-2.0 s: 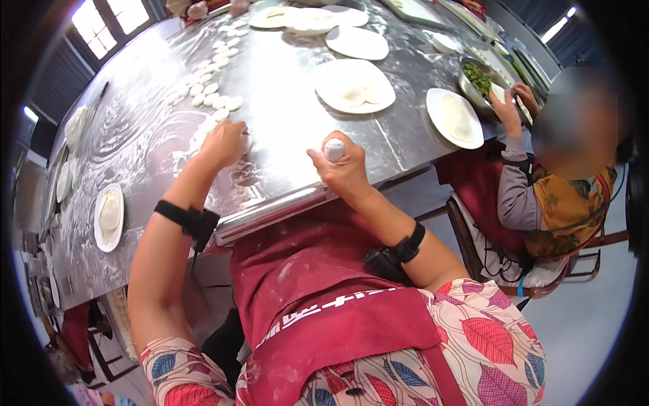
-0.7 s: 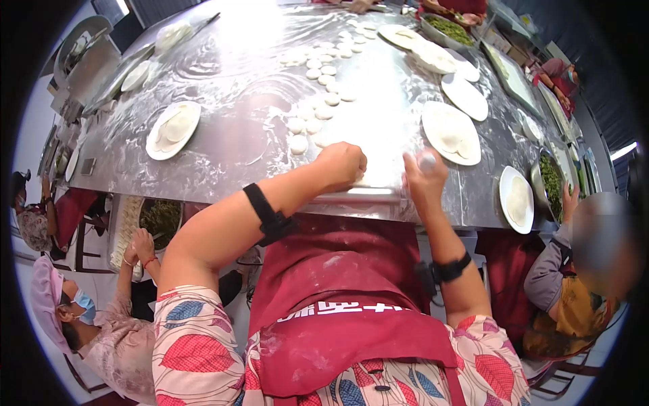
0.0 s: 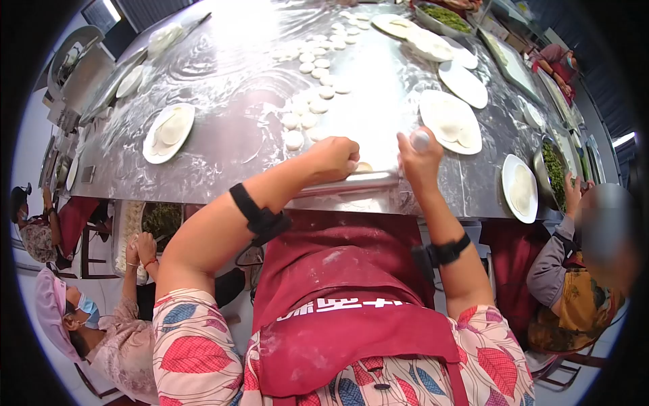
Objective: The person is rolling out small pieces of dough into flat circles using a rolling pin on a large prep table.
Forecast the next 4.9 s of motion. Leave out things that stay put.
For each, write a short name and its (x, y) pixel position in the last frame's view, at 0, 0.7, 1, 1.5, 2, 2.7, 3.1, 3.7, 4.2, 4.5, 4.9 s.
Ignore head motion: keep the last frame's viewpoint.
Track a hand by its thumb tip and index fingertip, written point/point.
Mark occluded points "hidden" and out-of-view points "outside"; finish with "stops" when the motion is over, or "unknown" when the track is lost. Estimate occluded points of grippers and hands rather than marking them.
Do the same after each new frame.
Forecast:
steel rolling pin with handle: (350, 184) (348, 202) (351, 184) (352, 190) (352, 196) (361, 198) (372, 195) (342, 200) (340, 204) (349, 200) (348, 185)
small white dough piece: (363, 167) (360, 179) (367, 167) (368, 172) (364, 178) (353, 176) (446, 119) stops
small white dough piece: (294, 140) (294, 140) (294, 140) (294, 140) (294, 140) (294, 140) (294, 140) (294, 140) (331, 165) (355, 174) (354, 169)
left hand: (353, 165)/(350, 161) (349, 171)/(349, 169) (358, 166)/(355, 164) (360, 167)/(358, 163) (359, 167)/(359, 165) (367, 159)/(363, 156) (457, 104)/(451, 106) (282, 128)/(278, 129) (339, 157)/(335, 148) (353, 162)/(353, 158) (350, 165)/(351, 163)
right hand: (399, 135)/(409, 141) (405, 172)/(416, 180) (401, 138)/(411, 142) (403, 150)/(414, 156) (404, 158)/(416, 164) (409, 180)/(420, 186) (409, 177)/(420, 180) (406, 166)/(417, 174) (407, 171)/(417, 179) (406, 167)/(417, 173) (400, 140)/(411, 147)

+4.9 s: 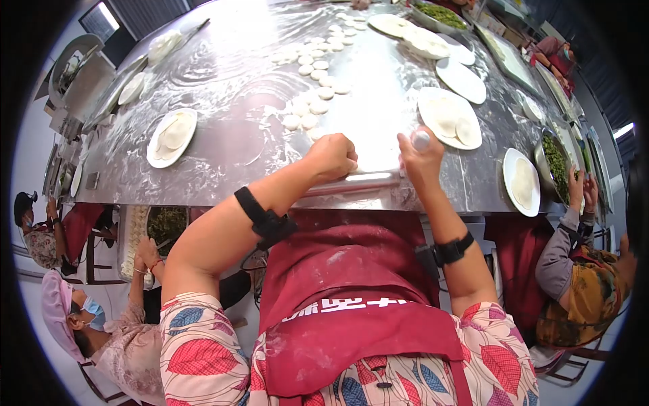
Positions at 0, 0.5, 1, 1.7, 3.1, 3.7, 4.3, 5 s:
steel rolling pin with handle: (350, 183) (355, 185) (355, 187) (351, 184) (352, 191) (351, 200) (366, 192) (345, 200)
small white dough piece: (355, 167) (362, 169) (356, 172) (363, 170) (362, 171) (353, 174) (450, 110) (450, 110)
small white dough piece: (315, 134) (315, 134) (315, 134) (315, 134) (315, 134) (315, 134) (322, 141) (330, 151)
left hand: (350, 163)/(352, 161) (358, 167)/(357, 163) (353, 164)/(355, 162) (355, 165)/(354, 164) (353, 169)/(353, 168) (353, 166)/(349, 162) (410, 95)/(404, 100) (332, 147)/(326, 136)
right hand: (399, 137)/(410, 143) (401, 141)/(412, 145) (403, 148)/(414, 153) (401, 141)/(412, 146) (403, 152)/(413, 157) (408, 173)/(419, 180) stops

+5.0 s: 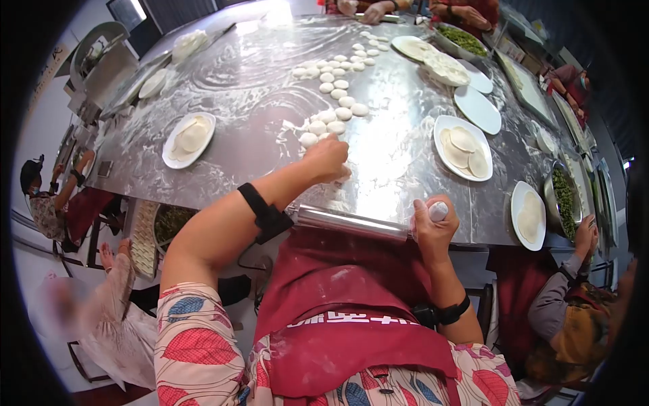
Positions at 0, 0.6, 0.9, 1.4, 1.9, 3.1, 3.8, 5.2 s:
steel rolling pin with handle: (353, 223) (356, 218) (362, 202) (362, 212) (360, 222) (361, 198) (357, 223) (381, 218)
small white dough piece: (343, 173) (361, 195) (372, 189) (368, 196) (368, 199) (377, 183) (371, 195) (470, 147)
left hand: (346, 169)/(341, 158) (361, 187)/(361, 186) (370, 185)/(370, 183) (364, 189)/(366, 185) (360, 191)/(361, 187) (376, 186)/(372, 183) (367, 188)/(366, 185) (467, 129)/(465, 130)
right hand: (416, 202)/(425, 210) (413, 184)/(424, 190) (409, 159)/(419, 164) (413, 174)/(422, 178) (415, 192)/(425, 196) (408, 152)/(417, 156) (416, 196)/(426, 204) (415, 209)/(427, 210)

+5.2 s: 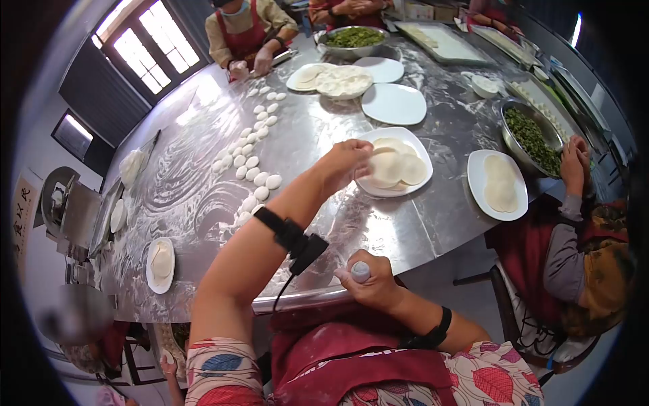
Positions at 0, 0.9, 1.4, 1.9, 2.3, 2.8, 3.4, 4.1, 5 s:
steel rolling pin with handle: (302, 298) (292, 293) (300, 296) (303, 294) (303, 285) (305, 289) (302, 297) (302, 277) (301, 273)
small white dough piece: hidden (242, 236) (304, 261) (308, 268) (310, 263) (316, 264) (318, 264) (321, 249) (320, 245)
left hand: (371, 149)/(373, 149) (244, 232)/(234, 231) (299, 260)/(298, 251) (299, 262)/(299, 257) (303, 263)/(304, 258) (301, 262)/(302, 257) (301, 268)/(301, 264) (309, 257)/(307, 254) (309, 253)/(307, 250)
right hand: (336, 273)/(349, 268) (331, 243)/(342, 248) (334, 248)/(344, 252) (334, 248)/(346, 249) (330, 236)/(341, 237) (334, 242)/(344, 240) (335, 251)/(345, 251) (323, 220)/(334, 221) (321, 217)/(332, 218)

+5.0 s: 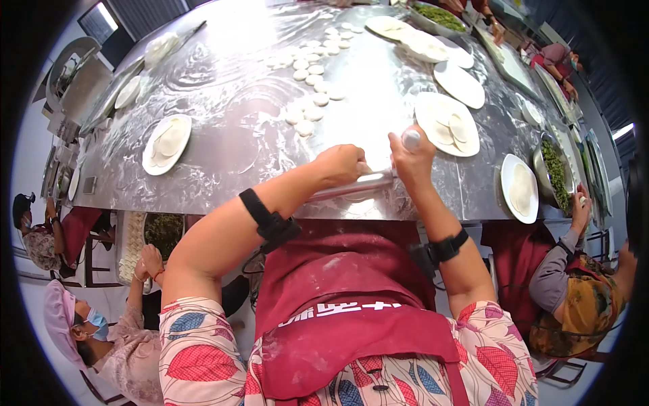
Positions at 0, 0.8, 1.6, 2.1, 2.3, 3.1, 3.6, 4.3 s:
steel rolling pin with handle: (347, 186) (360, 201) (350, 200) (337, 207) (338, 208) (349, 204) (351, 204) (345, 190)
small white dough piece: (365, 168) (354, 183) (443, 119) stops
small white dough piece: (304, 127) (304, 127) (304, 127) (309, 131) (334, 166) (360, 187) (354, 184) (353, 171)
left hand: (361, 169)/(357, 166) (366, 165)/(364, 159) (340, 79)/(340, 77) (314, 132)/(297, 124) (337, 159)/(333, 150) (356, 180)/(353, 176) (351, 178)/(353, 172) (349, 176)/(348, 171)
right hand: (391, 138)/(402, 143) (401, 185)/(413, 187) (399, 177)/(413, 180) (402, 179)/(411, 186) (401, 180)/(411, 186) (399, 166)/(411, 174) (400, 164)/(412, 171) (392, 141)/(402, 145)

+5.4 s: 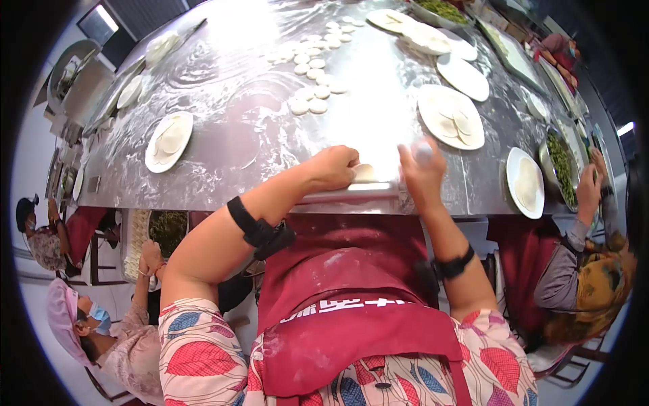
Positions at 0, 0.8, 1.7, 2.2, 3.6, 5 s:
steel rolling pin with handle: (350, 190) (350, 198) (347, 202) (348, 209) (337, 209) (349, 198)
small white dough piece: (363, 173) (363, 176) (357, 179) (355, 186) (453, 121) (453, 121)
small white dough piece: (299, 107) (299, 107) (299, 107) (299, 107) (299, 107) (347, 179)
left hand: (353, 172)/(350, 170) (352, 174)/(353, 172) (347, 168)/(352, 166) (350, 178)/(347, 175) (309, 116)/(300, 113) (350, 172)/(349, 168)
right hand: (401, 147)/(411, 153) (403, 157)/(415, 164) (401, 160)/(413, 165) (405, 183)/(416, 190) (403, 188)/(414, 195) (401, 155)/(413, 160)

